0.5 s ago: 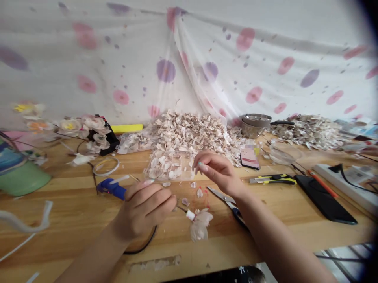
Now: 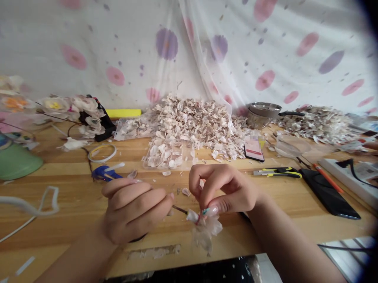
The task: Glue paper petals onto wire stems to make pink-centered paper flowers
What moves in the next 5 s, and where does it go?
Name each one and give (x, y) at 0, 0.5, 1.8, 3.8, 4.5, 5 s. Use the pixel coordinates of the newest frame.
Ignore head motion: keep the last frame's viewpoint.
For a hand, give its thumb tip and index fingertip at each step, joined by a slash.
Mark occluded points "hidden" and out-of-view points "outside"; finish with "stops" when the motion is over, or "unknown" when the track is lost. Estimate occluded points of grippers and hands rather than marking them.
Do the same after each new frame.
pink-centered paper flower on wire stem: (204, 226) (205, 226) (205, 227) (185, 196) (191, 227) (171, 186)
left hand: (163, 198)/(171, 204) (161, 199)/(170, 201) (166, 200)/(172, 192) (180, 179)/(180, 185) (165, 203)/(173, 206) (137, 211)/(147, 209)
right hand: (207, 218)/(210, 222) (204, 214)/(207, 218) (203, 212)/(203, 203) (196, 149)/(202, 158) (198, 150)/(203, 159) (195, 149)/(202, 151)

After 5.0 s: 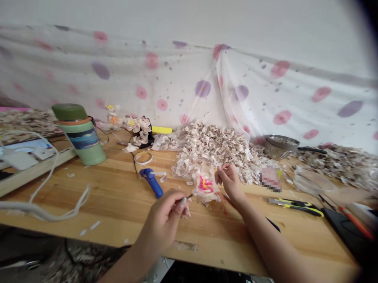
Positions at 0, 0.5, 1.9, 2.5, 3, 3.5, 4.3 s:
pink-centered paper flower on wire stem: (205, 187) (197, 176) (200, 176) stops
left hand: (182, 198)/(186, 200) (199, 191)/(196, 195) (193, 216)/(193, 222) (193, 218)/(196, 217) (220, 236)/(231, 233) (220, 242)/(228, 247) (224, 243)/(223, 240)
right hand: (218, 167)/(223, 169) (211, 183)/(212, 174) (206, 171)/(205, 171) (235, 167)/(240, 172) (243, 261)/(244, 270) (240, 279)/outside (218, 248)/(218, 247)

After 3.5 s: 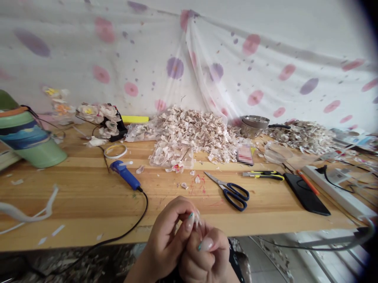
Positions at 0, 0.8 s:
left hand: (188, 218)/(196, 221) (197, 217)/(197, 215)
right hand: (204, 245)/(211, 256) (189, 223)/(192, 222)

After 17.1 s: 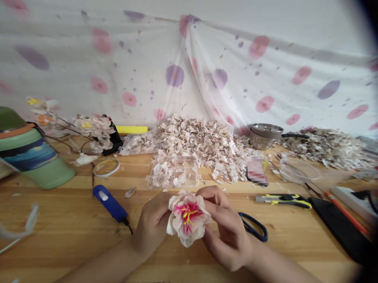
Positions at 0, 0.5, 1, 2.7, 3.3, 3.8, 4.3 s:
pink-centered paper flower on wire stem: (188, 217) (182, 230) (168, 217) (178, 194) (166, 177) (169, 159) (180, 164)
blue hot glue gun: (110, 204) (110, 204) (110, 204) hidden (144, 201) (191, 229) (202, 219)
right hand: (203, 230)/(188, 209) (202, 238)/(185, 213) (202, 201)/(200, 200) unknown

